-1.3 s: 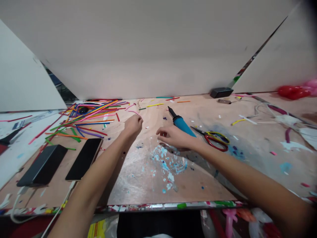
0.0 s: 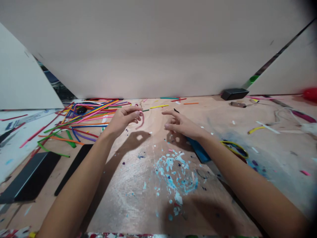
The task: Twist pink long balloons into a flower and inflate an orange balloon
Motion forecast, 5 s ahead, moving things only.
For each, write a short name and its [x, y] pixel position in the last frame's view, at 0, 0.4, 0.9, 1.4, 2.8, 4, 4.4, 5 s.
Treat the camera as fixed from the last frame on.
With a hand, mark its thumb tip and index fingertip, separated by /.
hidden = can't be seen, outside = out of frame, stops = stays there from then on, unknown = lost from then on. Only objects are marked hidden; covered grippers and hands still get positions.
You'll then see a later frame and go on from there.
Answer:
uninflated pink long balloon: [143, 117] [163, 127] [168, 118] [172, 115] [162, 121] [229, 115] stops
orange long balloon: [91, 126] [91, 126] [91, 126] [91, 126] [91, 126] [87, 128] [149, 125] [144, 128]
left hand: [141, 114]/[142, 111] [150, 113]/[152, 112] [162, 123]/[162, 125] [168, 130]/[174, 119] [156, 121]/[156, 119] [112, 122]/[113, 122] [147, 110]/[145, 103] [122, 107]/[117, 101]
right hand: [164, 127]/[161, 118] [165, 115]/[166, 121] [174, 107]/[173, 111] [172, 113]/[172, 113] [167, 122]/[171, 124] [182, 119]/[184, 111] [161, 135]/[158, 117] [159, 127]/[161, 131]

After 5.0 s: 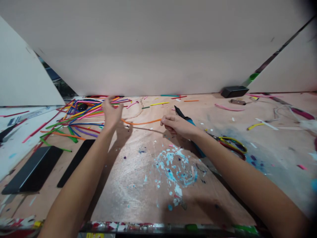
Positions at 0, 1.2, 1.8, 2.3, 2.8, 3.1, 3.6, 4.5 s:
orange long balloon: [145, 123] [150, 126] [151, 110] [154, 118] [154, 117] [157, 109] [153, 115] [146, 128]
blue hand pump: [193, 134] [194, 152] [163, 171] [156, 181] [154, 180] [156, 175] [168, 167] [174, 177]
red and yellow scissors: [228, 143] [228, 143] [228, 143] [228, 143] [258, 109] [309, 116] hidden hidden
left hand: [123, 103]/[118, 96] [157, 110]/[153, 107] [154, 102]/[148, 103] [158, 113]/[154, 114] [158, 110]/[153, 112] [158, 103]/[153, 105] unknown
right hand: [159, 121]/[162, 126] [165, 130]/[170, 135] [155, 117]/[155, 126] [164, 134]/[167, 131] [250, 114]/[251, 109] [172, 144]/[170, 143] [159, 122]/[158, 129] [158, 130]/[157, 139]

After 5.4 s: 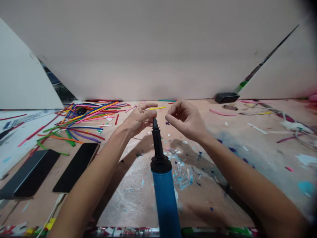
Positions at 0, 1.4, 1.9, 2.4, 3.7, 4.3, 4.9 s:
orange long balloon: [153, 118] [167, 115] [155, 147] [154, 151] [154, 145] [155, 148] [168, 125]
blue hand pump: [163, 185] [167, 195] [166, 194] [166, 196] [164, 189] [165, 190] [155, 167]
left hand: [160, 111]/[157, 107] [153, 99]/[158, 120] [169, 116]/[164, 115] [171, 123]/[166, 117] [160, 123]/[158, 125] [158, 128]/[158, 129] [157, 112]/[160, 116]
right hand: [163, 117]/[172, 118] [171, 123]/[183, 125] [167, 123]/[178, 122] [171, 122]/[182, 119] [168, 124]/[181, 122] [178, 129]/[182, 132] [164, 117]/[166, 111]

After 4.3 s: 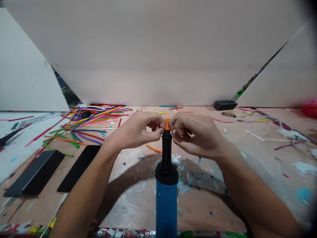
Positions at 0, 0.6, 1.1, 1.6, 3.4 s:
orange long balloon: [157, 150] [169, 129] [132, 114] hidden [134, 115]
blue hand pump: [166, 188] [156, 169] [152, 159] [162, 201] [147, 233]
left hand: [160, 132]/[160, 133] [158, 117]/[162, 121] [137, 110]/[140, 111] unknown
right hand: [178, 133]/[182, 136] [165, 122]/[167, 117] [149, 153]/[147, 160] [164, 193]/[156, 216] [156, 212]/outside

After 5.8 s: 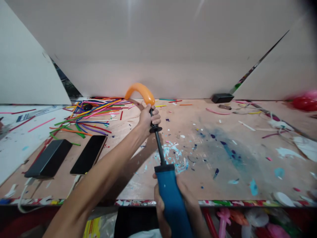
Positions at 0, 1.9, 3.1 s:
orange long balloon: [140, 89] [126, 89] [121, 61]
blue hand pump: [169, 188] [170, 180] [224, 114]
left hand: [152, 106]/[154, 109] [161, 118]/[161, 124] [159, 112]/[159, 121]
right hand: [173, 169]/[154, 175] [170, 159]/[155, 172] [172, 108]/[168, 110]

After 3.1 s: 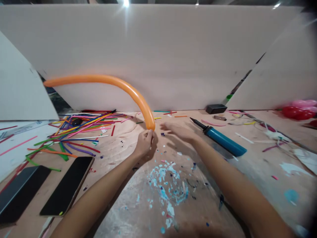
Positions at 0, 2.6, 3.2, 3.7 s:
orange long balloon: [109, 79] [77, 109] [72, 110] [70, 115]
left hand: [152, 130]/[152, 139] [118, 114]/[116, 118] [118, 120]/[114, 125] unknown
right hand: [165, 125]/[161, 126] [140, 141]/[143, 151] [141, 145]/[145, 154] [141, 145]/[144, 154]

